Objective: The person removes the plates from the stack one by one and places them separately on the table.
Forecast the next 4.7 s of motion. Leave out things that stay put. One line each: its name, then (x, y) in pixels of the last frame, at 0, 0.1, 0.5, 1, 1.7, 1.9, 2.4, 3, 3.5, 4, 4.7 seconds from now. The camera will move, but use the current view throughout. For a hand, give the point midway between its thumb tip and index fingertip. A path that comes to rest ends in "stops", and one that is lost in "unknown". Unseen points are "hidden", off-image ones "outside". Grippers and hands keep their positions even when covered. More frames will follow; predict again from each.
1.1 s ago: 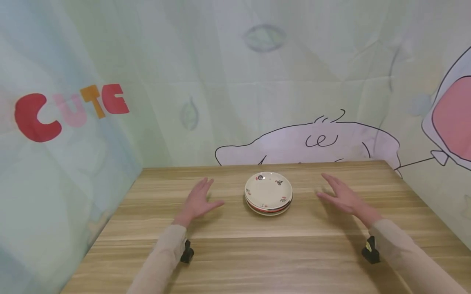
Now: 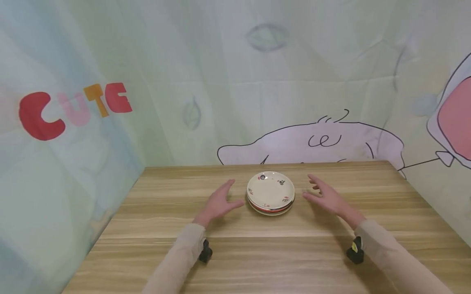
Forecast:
cream plate with small flower prints: (271, 189) (271, 189) (271, 189) (271, 189) (271, 190) (271, 190) (272, 190) (274, 190) (275, 191) (278, 191) (287, 189)
left hand: (230, 189) (233, 189) (239, 190) (243, 191) (246, 193) stops
right hand: (296, 183) (295, 183) (289, 185) (283, 187) (279, 188) (279, 187) (280, 187) (281, 188) (284, 187) (288, 187) (298, 185)

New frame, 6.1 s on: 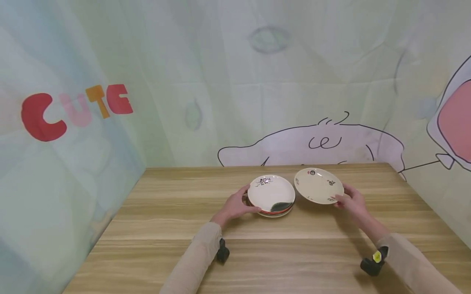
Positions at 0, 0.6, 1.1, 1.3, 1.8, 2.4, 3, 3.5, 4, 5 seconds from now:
right hand: (328, 190) (331, 195) (328, 196) (328, 195) (327, 197) (327, 197) (330, 196) (331, 190) (323, 183) (286, 189)

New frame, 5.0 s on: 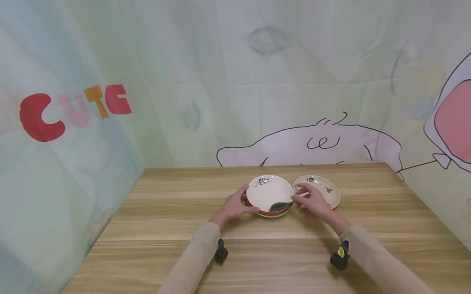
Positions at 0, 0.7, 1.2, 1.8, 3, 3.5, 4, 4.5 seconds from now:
white plate with dark green patch: (270, 194) (270, 193) (270, 193) (273, 194) (277, 195) (278, 195) (280, 193) (290, 190)
right hand: (285, 189) (280, 191) (280, 192) (283, 191) (288, 192) (288, 193) (291, 192) (301, 190)

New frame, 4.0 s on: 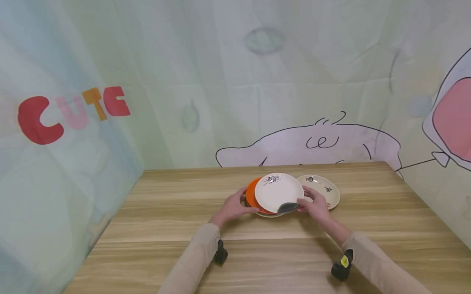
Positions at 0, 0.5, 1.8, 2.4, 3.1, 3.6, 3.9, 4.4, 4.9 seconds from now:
white plate with dark green patch: (280, 193) (289, 190) (328, 186) (342, 188) (357, 188) (366, 190) (367, 192) stops
right hand: (290, 192) (300, 190) (339, 191) (352, 195) (365, 199) (374, 201) (375, 203) stops

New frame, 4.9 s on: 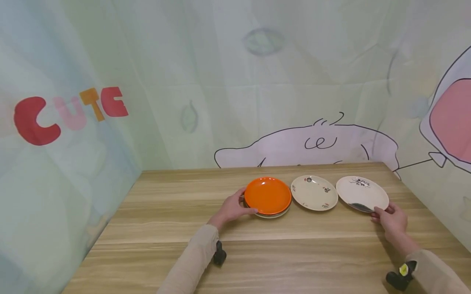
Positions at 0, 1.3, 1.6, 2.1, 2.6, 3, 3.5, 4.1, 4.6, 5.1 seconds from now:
right hand: (371, 205) (371, 196) (357, 191) (330, 185) (306, 188) (291, 189) (284, 190) (277, 192) stops

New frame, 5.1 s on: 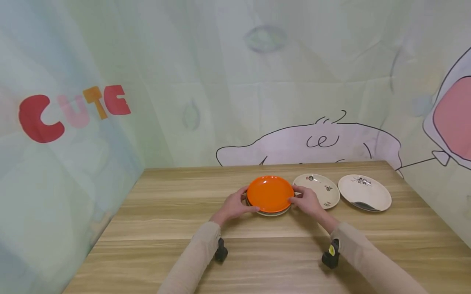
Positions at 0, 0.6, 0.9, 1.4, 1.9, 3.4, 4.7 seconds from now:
orange plate: (271, 194) (272, 194) (273, 195) (274, 194) (277, 194) (309, 200) (331, 233)
right hand: (281, 192) (283, 190) (283, 191) (285, 190) (287, 189) (321, 195) (341, 220)

